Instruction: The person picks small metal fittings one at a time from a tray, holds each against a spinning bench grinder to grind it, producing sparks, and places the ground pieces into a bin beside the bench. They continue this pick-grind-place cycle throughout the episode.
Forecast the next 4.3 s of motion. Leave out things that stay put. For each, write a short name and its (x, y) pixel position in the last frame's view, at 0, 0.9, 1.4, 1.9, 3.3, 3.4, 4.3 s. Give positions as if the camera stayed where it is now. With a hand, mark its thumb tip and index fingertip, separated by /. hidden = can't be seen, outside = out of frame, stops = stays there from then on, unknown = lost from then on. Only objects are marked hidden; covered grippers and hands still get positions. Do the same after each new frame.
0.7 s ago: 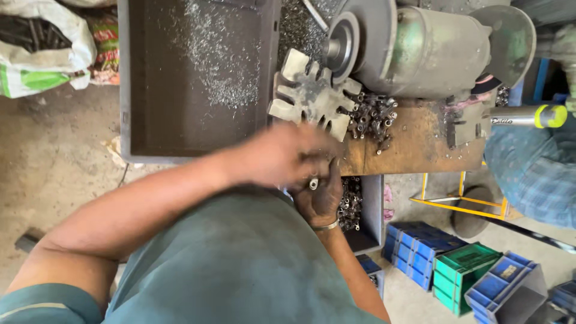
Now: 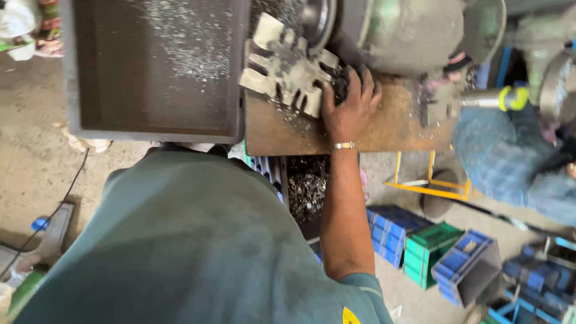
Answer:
pile of small metal fittings: (347, 87) (357, 84) (360, 84) (385, 155) (380, 142) (378, 174) hidden
left hand: (200, 104)/(198, 89) (211, 106)/(209, 92) (214, 96)/(212, 84) (152, 67)/(153, 59) (183, 128)/(183, 111) (175, 127)/(174, 112) (143, 144)/(146, 125)
right hand: (330, 85)/(351, 69) (333, 82)/(348, 68) (330, 86)/(345, 68) (361, 137)/(376, 128) (328, 153)/(334, 139) (339, 176)/(346, 162) (322, 178)/(340, 191)

